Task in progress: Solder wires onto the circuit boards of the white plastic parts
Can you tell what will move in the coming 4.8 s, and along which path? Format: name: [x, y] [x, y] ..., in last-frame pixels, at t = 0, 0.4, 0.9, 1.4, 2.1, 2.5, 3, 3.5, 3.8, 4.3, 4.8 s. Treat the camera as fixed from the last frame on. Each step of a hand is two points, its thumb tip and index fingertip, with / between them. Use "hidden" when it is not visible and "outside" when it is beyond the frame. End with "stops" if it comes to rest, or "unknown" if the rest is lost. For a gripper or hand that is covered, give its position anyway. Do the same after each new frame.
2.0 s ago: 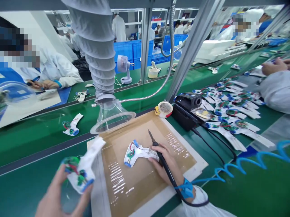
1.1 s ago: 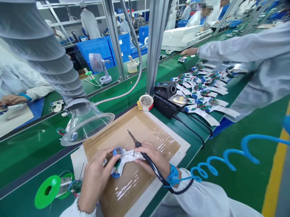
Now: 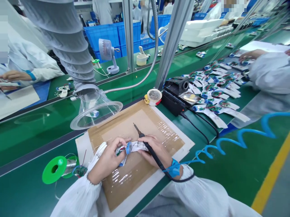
black soldering iron: [150, 149] [151, 149] [151, 150] [150, 150] [142, 150] [143, 149] [142, 150] [142, 151] [142, 151] [137, 152] [137, 148]
white plastic part with circuit board: [131, 148] [130, 146] [131, 146] [128, 148] [127, 147] [126, 149] [126, 149] [126, 151] [126, 152] [123, 155] [123, 155]
left hand: [128, 150]/[126, 148] [127, 149]/[124, 140] [128, 141]/[121, 134] [121, 140]/[122, 136] [122, 138]/[123, 136] [125, 140]/[126, 137] [125, 141]/[126, 139] [124, 143]/[126, 143] [124, 144]/[125, 145] [123, 146]/[125, 144] [117, 160]/[108, 145]
right hand: [140, 148]/[137, 140] [140, 148]/[138, 139] [139, 149]/[138, 140] [140, 148]/[138, 139] [134, 143]/[130, 138] [136, 144]/[130, 138] [136, 145]/[130, 137] [135, 145]/[130, 139] [134, 147]/[130, 139] [129, 145]/[124, 138] [129, 144]/[125, 139]

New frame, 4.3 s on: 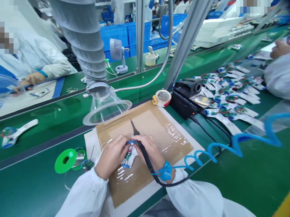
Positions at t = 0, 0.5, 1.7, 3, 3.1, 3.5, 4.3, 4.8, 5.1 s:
left hand: [130, 144]/[132, 143] [124, 158]/[115, 142] [129, 160]/[122, 151] [128, 159]/[126, 143] [128, 159]/[126, 144] [129, 158]/[127, 143] stops
right hand: [136, 144]/[132, 137] [136, 144]/[132, 137] [136, 148]/[136, 141] [134, 147]/[131, 142] [134, 147]/[131, 142] [135, 146]/[132, 141] [135, 147]/[132, 143] stops

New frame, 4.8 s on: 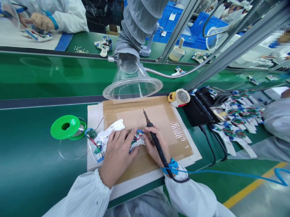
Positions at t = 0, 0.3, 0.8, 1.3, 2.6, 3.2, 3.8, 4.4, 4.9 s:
black soldering iron: [157, 142] [157, 142] [162, 138] [161, 139] [163, 140] [189, 147] [188, 145] [182, 142] [179, 146]
white plastic part with circuit board: [138, 140] [138, 139] [144, 140] [145, 139] [146, 138] [170, 145] [84, 93] [36, 64] [46, 42]
left hand: [135, 144]/[137, 129] [135, 143]/[137, 129] [135, 142]/[137, 129] [135, 142]/[137, 128] [135, 142]/[138, 129] [135, 142]/[143, 127] unknown
right hand: [144, 135]/[144, 129] [145, 134]/[143, 130] [150, 131]/[151, 125] [147, 131]/[150, 125] [149, 132]/[154, 125] [180, 138]/[180, 134] [180, 137]/[182, 129] [175, 136]/[177, 128] [166, 139]/[165, 132]

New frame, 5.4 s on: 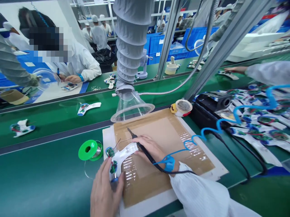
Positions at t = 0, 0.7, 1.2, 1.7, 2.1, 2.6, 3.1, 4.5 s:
black soldering iron: [146, 152] [186, 146] [182, 151] [181, 152] [180, 153] [182, 157] [182, 157] [165, 143]
white plastic part with circuit board: [119, 159] [142, 147] stops
thin solder wire: [87, 175] [118, 144] [135, 145] [136, 145] [138, 145] [140, 148] [141, 146] [89, 170]
left hand: [122, 173]/[112, 157] [118, 146]/[117, 147] [136, 147]/[134, 148] [136, 147]/[133, 147] [136, 146]/[134, 148] [137, 149]/[136, 150] [138, 148]/[137, 150] [143, 136]/[143, 139]
right hand: [135, 153]/[130, 142] [172, 137]/[170, 130] [169, 143]/[166, 142] [166, 144]/[163, 142] [165, 146]/[163, 144] [168, 148]/[165, 147] [167, 148]/[165, 147] [149, 134]/[149, 128]

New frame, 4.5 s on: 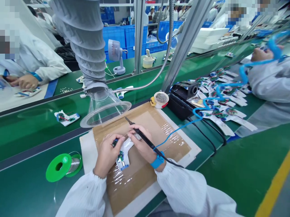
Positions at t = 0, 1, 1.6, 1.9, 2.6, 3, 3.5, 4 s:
black soldering iron: [146, 139] [144, 144] [146, 146] [166, 152] [165, 155] [164, 155] [167, 154] [167, 134]
white plastic part with circuit board: [124, 151] [124, 153] [126, 153] [128, 155] stops
left hand: [124, 137]/[124, 140] [126, 139]/[124, 143] [127, 145]/[126, 150] stops
right hand: [129, 134]/[129, 128] [129, 148]/[130, 132] [135, 145]/[132, 134] [154, 146]/[152, 140] [151, 150]/[149, 147] [151, 150]/[150, 148] [155, 148]/[153, 143] [154, 127]/[149, 125]

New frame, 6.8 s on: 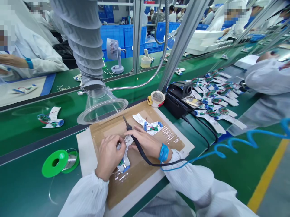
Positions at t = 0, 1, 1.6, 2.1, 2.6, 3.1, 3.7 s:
black soldering iron: [137, 143] [158, 140] [158, 141] [157, 142] [159, 142] [163, 147] [171, 137]
left hand: [122, 141]/[123, 145] [122, 141]/[123, 145] [122, 142]/[123, 146] [123, 142]/[123, 146] [123, 142]/[123, 146] [122, 142]/[123, 146] [123, 161]/[102, 136]
right hand: [129, 146]/[122, 135] [146, 136]/[144, 134] [146, 137]/[144, 138] [144, 138]/[142, 139] [148, 137]/[145, 136] [154, 143]/[149, 136] [156, 130]/[151, 127]

